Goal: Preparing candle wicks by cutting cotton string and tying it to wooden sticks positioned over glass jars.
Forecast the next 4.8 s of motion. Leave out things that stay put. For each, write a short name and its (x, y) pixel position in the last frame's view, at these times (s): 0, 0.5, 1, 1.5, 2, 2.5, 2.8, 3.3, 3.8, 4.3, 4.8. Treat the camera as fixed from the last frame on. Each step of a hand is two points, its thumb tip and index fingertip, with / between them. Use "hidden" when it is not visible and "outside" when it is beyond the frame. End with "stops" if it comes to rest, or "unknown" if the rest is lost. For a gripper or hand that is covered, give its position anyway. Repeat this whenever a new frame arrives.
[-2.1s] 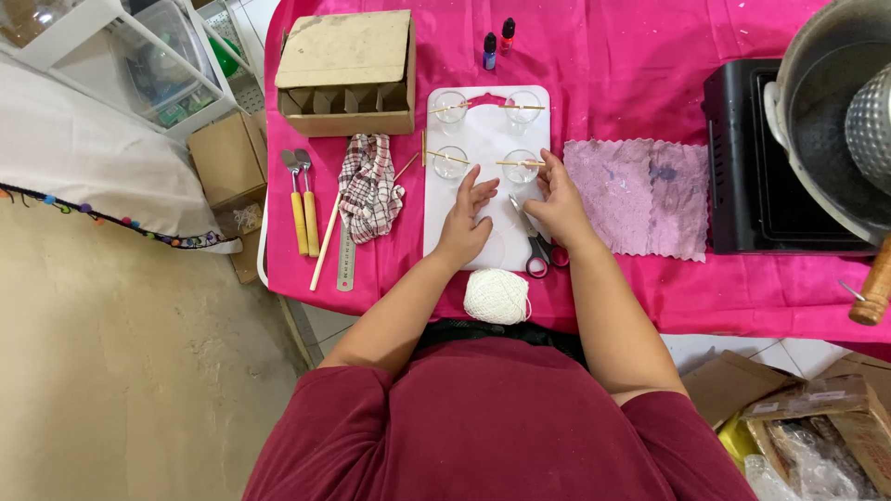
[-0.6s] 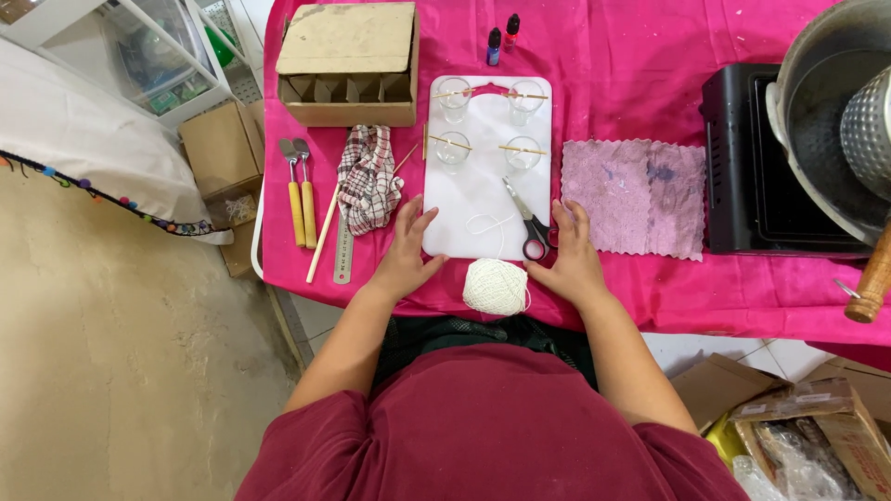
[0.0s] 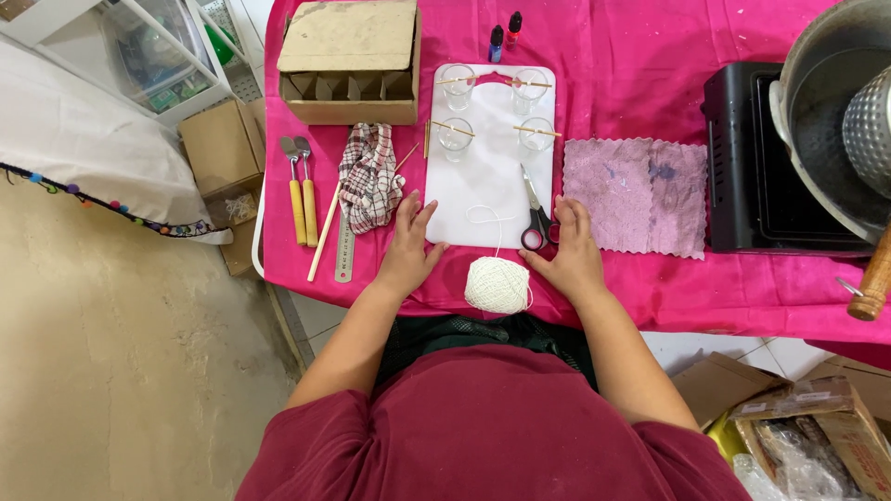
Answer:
small glass jar: hidden hidden hidden hidden hidden hidden hidden (392, 48) (459, 171) (473, 187) (465, 182)
black-handled scissors: (536, 214) (521, 210) (512, 207) stops
left hand: (445, 246)/(435, 204) (447, 248)/(437, 209) (445, 249)/(436, 210) (343, 123)/(344, 121) (356, 72)/(353, 53) (404, 85)/(404, 50) (396, 77)/(397, 40) (397, 79)/(378, 38) (470, 194)/(454, 147) (485, 208)/(463, 168) (467, 204)/(440, 171)
right hand: (522, 255)/(557, 197) (534, 228)/(540, 191) (516, 162)/(541, 134) (504, 131)/(503, 91) (414, 99)/(404, 72) (416, 60)/(412, 55) (419, 49)/(414, 48) (404, 60)/(395, 67) (469, 181)/(455, 190) (509, 204)/(502, 198) (509, 224)/(514, 223)

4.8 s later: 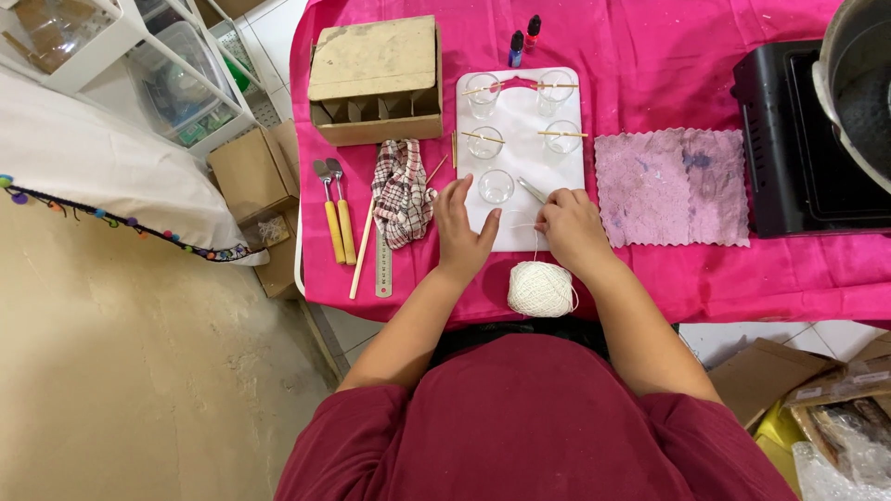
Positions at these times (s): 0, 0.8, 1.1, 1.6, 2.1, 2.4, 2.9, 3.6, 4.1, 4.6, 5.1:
thin wooden stick: (437, 168) (437, 168) (437, 168) (437, 168) (437, 168) (435, 169) (488, 193) (490, 189) (494, 188) (495, 186) (544, 194)
left hand: (497, 210)/(469, 179) (512, 241)/(516, 219) (519, 245)/(522, 221) (525, 245)/(525, 222) (433, 183)/(431, 166) (425, 177)/(423, 157) (476, 197)/(474, 183) (475, 194)/(447, 165) (476, 198)/(450, 166) (463, 195)/(447, 171) (502, 219)/(504, 198)
right hand: (538, 226)/(543, 225) (581, 209)/(576, 201) (538, 245)/(540, 240) (545, 224)/(549, 229) (543, 208)/(548, 189) (541, 211)/(543, 192) (499, 194)/(502, 174) (503, 181)/(505, 177) (515, 176)/(511, 177) (521, 173)/(520, 169) (552, 187)/(553, 184)

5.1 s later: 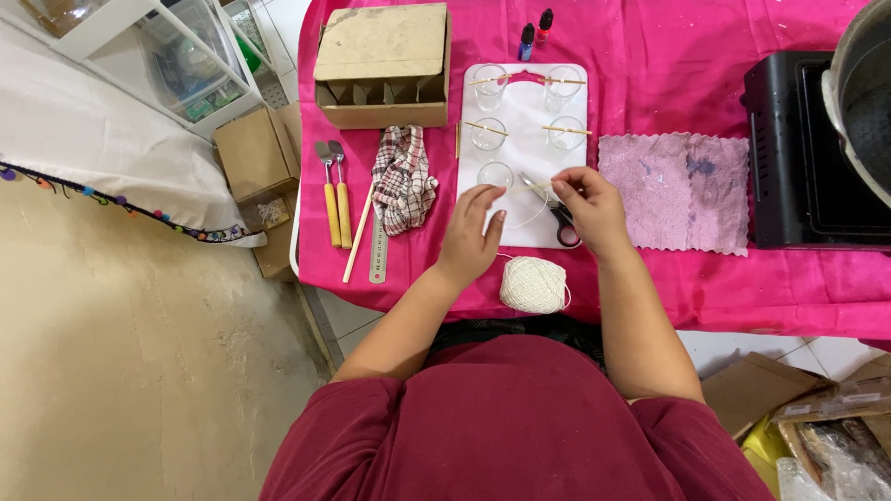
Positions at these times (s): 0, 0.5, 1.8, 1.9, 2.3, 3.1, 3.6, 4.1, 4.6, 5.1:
thin wooden stick: (546, 188) (537, 204) (564, 153) (568, 149) (584, 141) (568, 141) (558, 134) (549, 132) (542, 150) (556, 142)
left hand: (501, 210)/(504, 189) (517, 219)/(523, 219) (547, 172)/(551, 169) (552, 172)/(546, 159) (562, 162)/(566, 152) (556, 165)/(560, 152) (542, 159)/(550, 154) (531, 162)/(533, 159) (528, 173)/(531, 175) (537, 165)/(543, 168)
right hand: (555, 182)/(556, 180) (546, 195)/(555, 191) (550, 155)/(555, 138) (548, 151)/(558, 130) (560, 161)/(575, 132) (562, 167)/(563, 170) (542, 182)/(547, 181) (553, 177)/(557, 178) (550, 178)/(554, 177) (554, 186)/(557, 181)

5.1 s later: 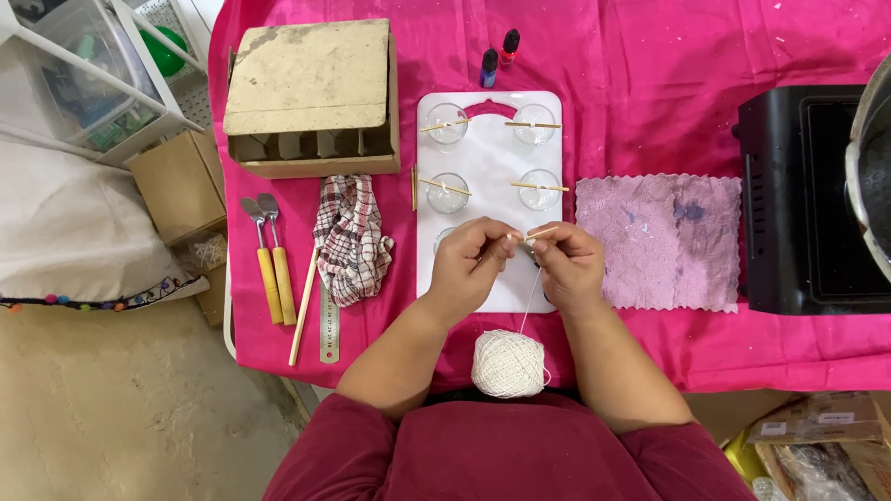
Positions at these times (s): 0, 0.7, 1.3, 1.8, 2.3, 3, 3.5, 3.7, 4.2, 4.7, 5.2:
thin wooden stick: (535, 237) (523, 239) (523, 249) (520, 225) (523, 228) (515, 227) (520, 202) (570, 145) (582, 109) (558, 122) (519, 173)
left hand: (512, 237)/(518, 240) (506, 229)/(516, 229) (506, 233)/(511, 243) (501, 223)/(508, 226) (511, 234)/(515, 238) (503, 239)/(507, 239) (509, 218)/(512, 212) (566, 158)/(557, 163) (580, 116)/(578, 111) (554, 127)/(550, 125) (515, 179)/(511, 173)
right hand: (532, 241)/(535, 234) (515, 240)/(521, 238) (536, 231)/(534, 226) (514, 245)/(511, 235) (516, 249)/(511, 244) (534, 258)/(542, 232) (566, 245)/(569, 226) (617, 242)/(632, 214) (378, 397)/(348, 380) (372, 367)/(361, 310) (489, 213)/(521, 170)

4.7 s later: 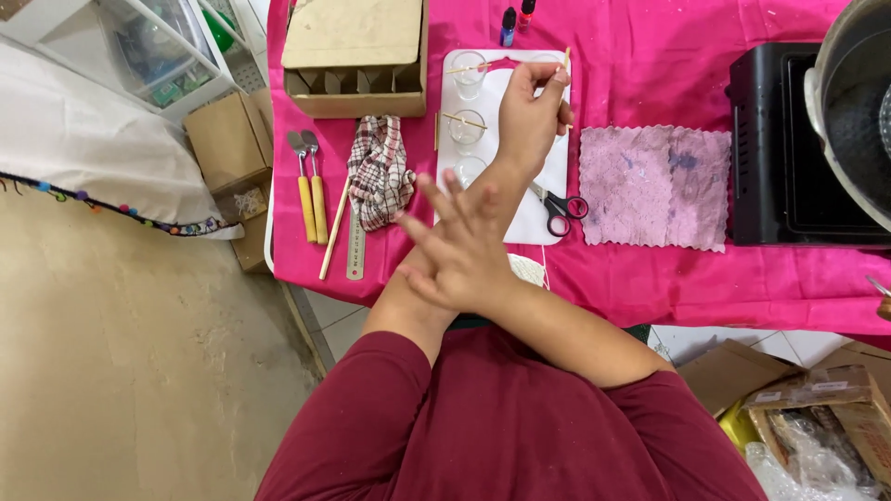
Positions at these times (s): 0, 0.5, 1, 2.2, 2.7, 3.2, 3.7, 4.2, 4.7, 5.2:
thin wooden stick: (567, 70) (531, 115) (526, 151) (539, 174) (520, 182) (510, 188) (527, 192) (527, 191) (533, 188) (523, 178)
left hand: (563, 73)/(560, 73) (527, 119)/(525, 116) (517, 159)/(518, 155) (536, 190)/(531, 176) (527, 187)/(520, 185) (520, 194)/(515, 191) (533, 196)/(531, 193) (531, 195)/(530, 192) (527, 186)/(527, 189) (528, 187)/(527, 188)
right hand: (398, 266)/(393, 212) (504, 145)/(532, 103) (523, 171)/(529, 154) (550, 178)/(548, 186) (532, 175)/(532, 178) (529, 182)/(531, 187) (551, 176)/(549, 185) (539, 176)/(539, 176) (534, 180)/(532, 177) (532, 197)/(532, 177)

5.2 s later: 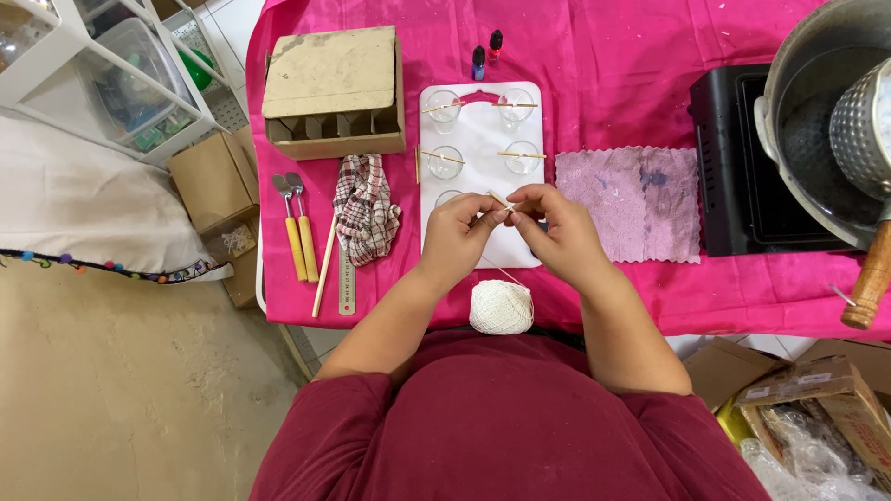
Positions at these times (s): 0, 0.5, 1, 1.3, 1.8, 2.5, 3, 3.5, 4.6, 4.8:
left hand: (506, 210)/(506, 212) (495, 217)/(496, 213) (489, 210)/(500, 202) (481, 207)/(491, 212) (501, 211)/(505, 210) (497, 210)/(494, 208) (494, 213)/(484, 207) (494, 211)/(491, 207) (497, 211)/(502, 216) (491, 206)/(498, 209)

